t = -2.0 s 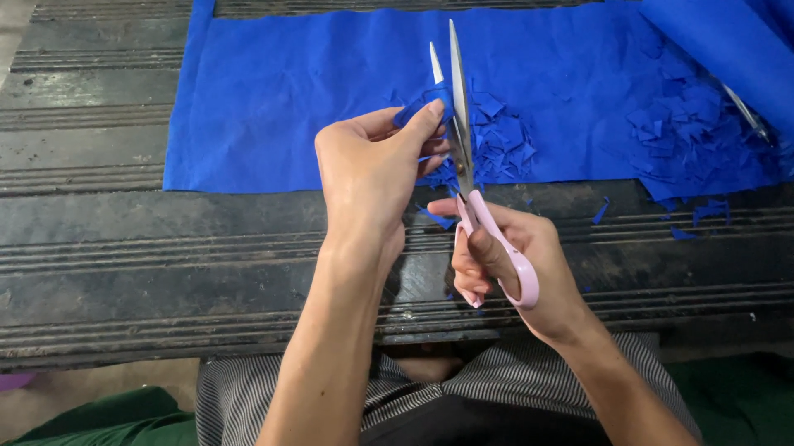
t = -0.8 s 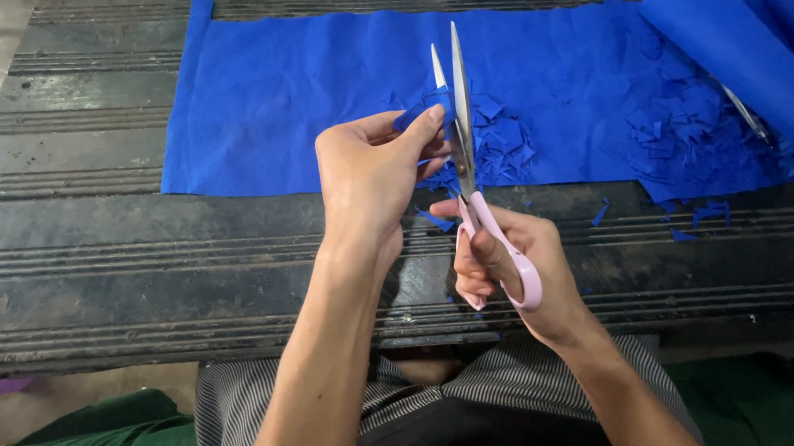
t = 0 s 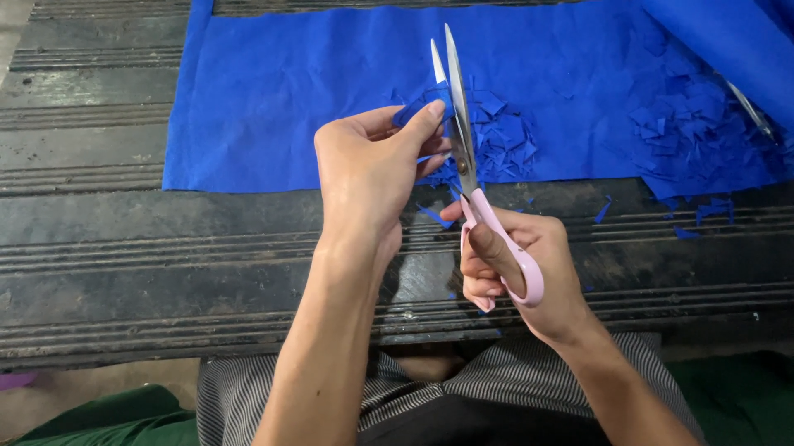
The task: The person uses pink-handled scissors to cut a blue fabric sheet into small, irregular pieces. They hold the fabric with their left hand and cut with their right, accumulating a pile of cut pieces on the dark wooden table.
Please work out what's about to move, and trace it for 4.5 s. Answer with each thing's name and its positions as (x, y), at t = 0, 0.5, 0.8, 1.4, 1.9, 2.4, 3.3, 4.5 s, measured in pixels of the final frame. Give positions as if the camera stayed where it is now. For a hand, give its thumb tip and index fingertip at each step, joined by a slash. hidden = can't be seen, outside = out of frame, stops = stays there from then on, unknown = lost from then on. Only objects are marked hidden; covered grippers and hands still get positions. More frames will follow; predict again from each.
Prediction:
small blue fabric piece: (426, 104) (421, 106) (414, 103) (419, 87) (428, 93) (429, 94) (428, 93) (421, 93)
left hand: (443, 103)/(433, 121) (440, 107)/(436, 125) (433, 104)/(415, 132) (429, 98)/(422, 119) (442, 104)/(435, 135) (443, 105)/(436, 138) (443, 103)/(436, 136) (427, 101)/(414, 106)
right hand: (464, 226)/(441, 226) (465, 230)/(442, 224) (476, 221)/(448, 210) (479, 236)/(429, 215) (471, 233)/(430, 216) (473, 233)/(432, 216) (474, 233)/(440, 228) (472, 233)/(439, 215)

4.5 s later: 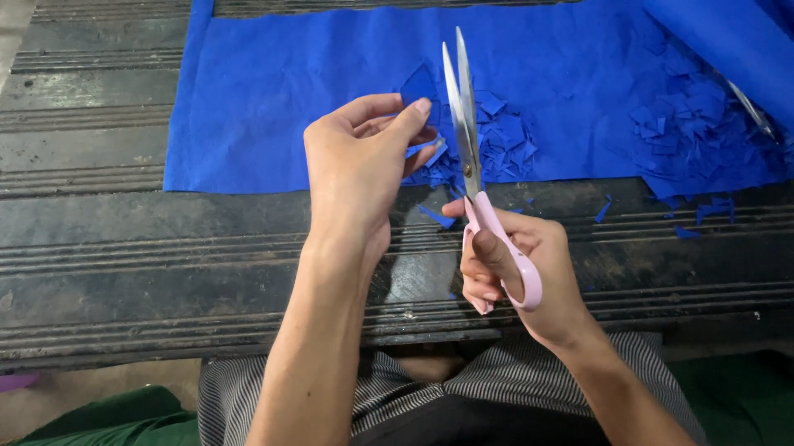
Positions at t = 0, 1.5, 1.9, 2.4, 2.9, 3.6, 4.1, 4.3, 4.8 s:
small blue fabric piece: (421, 93) (439, 105) (437, 107) (439, 108) (441, 106) (436, 104) (414, 98) (421, 98) (426, 101)
left hand: (426, 101)/(414, 106) (442, 107)/(447, 118) (437, 107)/(442, 117) (442, 110)/(444, 119) (443, 109)/(445, 116) (434, 104)/(444, 119) (415, 94)/(411, 97) (423, 89)/(426, 102) (430, 94)/(432, 106)
right hand: (471, 233)/(439, 215) (474, 229)/(435, 217) (467, 227)/(440, 224) (477, 236)/(439, 219) (470, 233)/(446, 220) (467, 231)/(446, 223) (458, 245)/(440, 224) (474, 241)/(435, 222) (476, 240)/(436, 216)

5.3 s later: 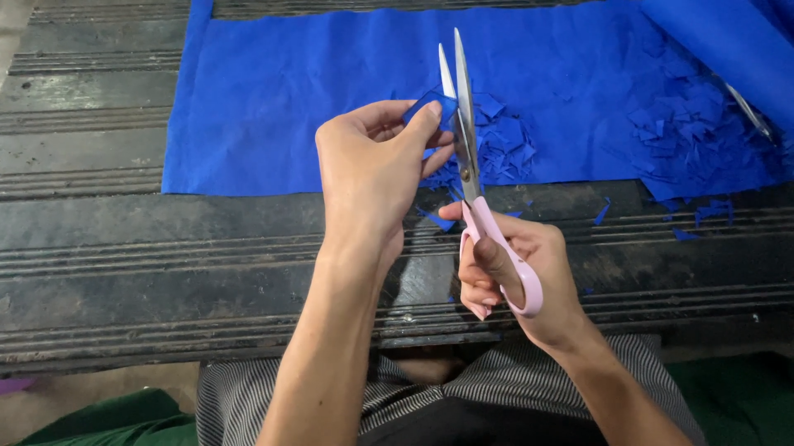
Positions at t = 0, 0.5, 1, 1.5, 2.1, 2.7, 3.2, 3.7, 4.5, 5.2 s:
small blue fabric piece: (431, 109) (433, 111) (436, 110) (425, 107) (415, 104) (410, 101) (419, 102) (418, 102) (411, 102) (411, 101)
left hand: (438, 103)/(438, 112) (441, 105)/(440, 116) (443, 105)/(441, 116) (431, 103)/(431, 111) (418, 106)/(422, 110) (426, 105)/(399, 150) (437, 108)/(441, 124) (435, 110)/(442, 114) (430, 105)/(420, 140) (430, 106)/(434, 119)
right hand: (472, 240)/(435, 217) (476, 237)/(436, 216) (485, 237)/(439, 214) (492, 235)/(441, 213) (474, 238)/(431, 221) (469, 244)/(426, 226) stops

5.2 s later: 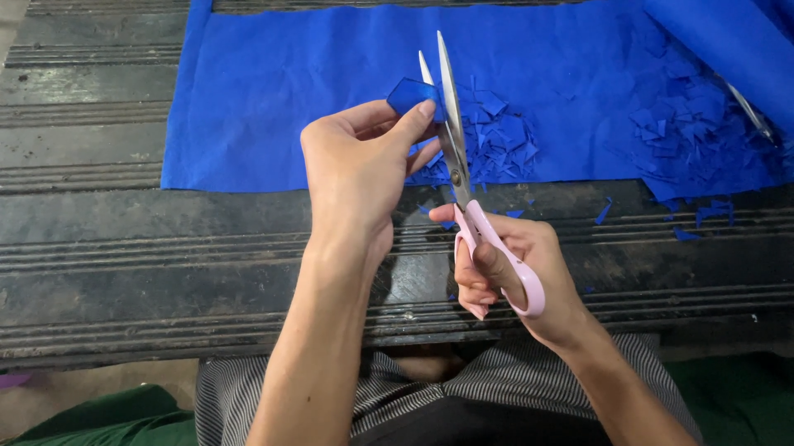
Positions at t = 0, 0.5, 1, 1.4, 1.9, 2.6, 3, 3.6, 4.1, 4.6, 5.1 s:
pink-handled scissors: (463, 197) (465, 194) (465, 195) (465, 194) (473, 187) (455, 197) (452, 190) (445, 185) (446, 172) stops
small blue fabric piece: (416, 98) (418, 97) (417, 96) (415, 97) (400, 90) (422, 93) (421, 98) (416, 92) (420, 80) (422, 85) (422, 87)
left hand: (435, 103)/(439, 116) (436, 100)/(419, 140) (438, 102)/(439, 122) (434, 99)/(435, 126) (403, 97)/(391, 94) (419, 95)/(411, 84) (422, 106)/(414, 96) (419, 98)/(409, 100) (422, 87)/(411, 90) (426, 94)/(415, 96) (425, 97)/(415, 99)
right hand: (473, 242)/(429, 219) (475, 240)/(436, 225) (469, 241)/(438, 230) (459, 246)/(441, 230) (470, 229)/(438, 209) (463, 239)/(418, 212) (458, 228)/(414, 211) (448, 227)/(409, 205) (454, 214)/(407, 196) (458, 217)/(411, 205) (455, 220)/(416, 210)

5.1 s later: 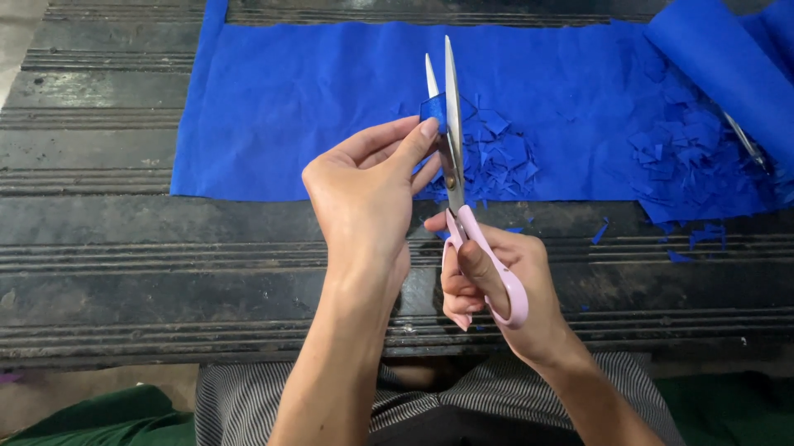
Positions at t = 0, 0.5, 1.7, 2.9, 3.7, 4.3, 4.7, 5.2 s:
pink-handled scissors: (457, 201) (456, 202) (463, 209) (462, 214) (513, 89) (508, 77) (529, 80) (511, 105)
small blue fabric piece: (433, 114) (433, 114) (436, 120) (431, 126) (448, 118) (442, 117) (413, 108) (454, 156)
left hand: (436, 124)/(425, 124) (432, 122)/(422, 120) (435, 121)/(433, 119) (438, 129)/(431, 124) (436, 130)/(427, 120) (429, 123)/(430, 119) (401, 115)/(398, 118) (457, 167)/(449, 156)
right hand: (461, 244)/(423, 229) (478, 252)/(419, 230) (482, 260)/(425, 233) (476, 261)/(433, 246) (447, 147)/(479, 101) (443, 140)/(477, 87) (462, 141)/(495, 90) (461, 165)/(496, 112)

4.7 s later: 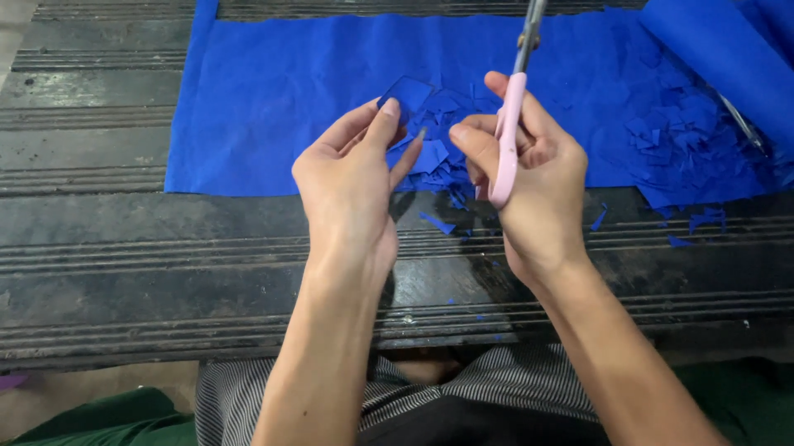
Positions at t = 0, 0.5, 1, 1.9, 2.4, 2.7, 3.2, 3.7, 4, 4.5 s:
pink-handled scissors: (521, 64) (504, 92) (513, 77) (495, 89) (519, 80) (520, 79) (524, 77) (520, 79) (526, 78) (458, 157)
small blue fabric piece: (406, 98) (448, 146) (443, 145) hidden hidden hidden hidden hidden hidden hidden
small blue fabric piece: hidden hidden hidden (429, 128) (445, 122) (453, 118) (454, 117) (448, 120) (434, 111) (407, 77)
left hand: (393, 103)/(391, 108) (451, 156)/(443, 146) (431, 159)/(420, 144) (410, 138)/(403, 108) (432, 112)/(432, 118) (453, 126)/(445, 119) (455, 126)/(442, 114) (439, 121)/(443, 103) (447, 114)/(435, 110) (417, 78)/(403, 77)
right hand: (455, 128)/(488, 77) (456, 154)/(490, 100) (482, 129)/(490, 125) (458, 143)/(472, 104) (472, 128)/(506, 96) (469, 128)/(497, 91) (470, 123)/(498, 95) (467, 129)/(497, 95) (471, 125)/(493, 103) (454, 204)/(434, 204)

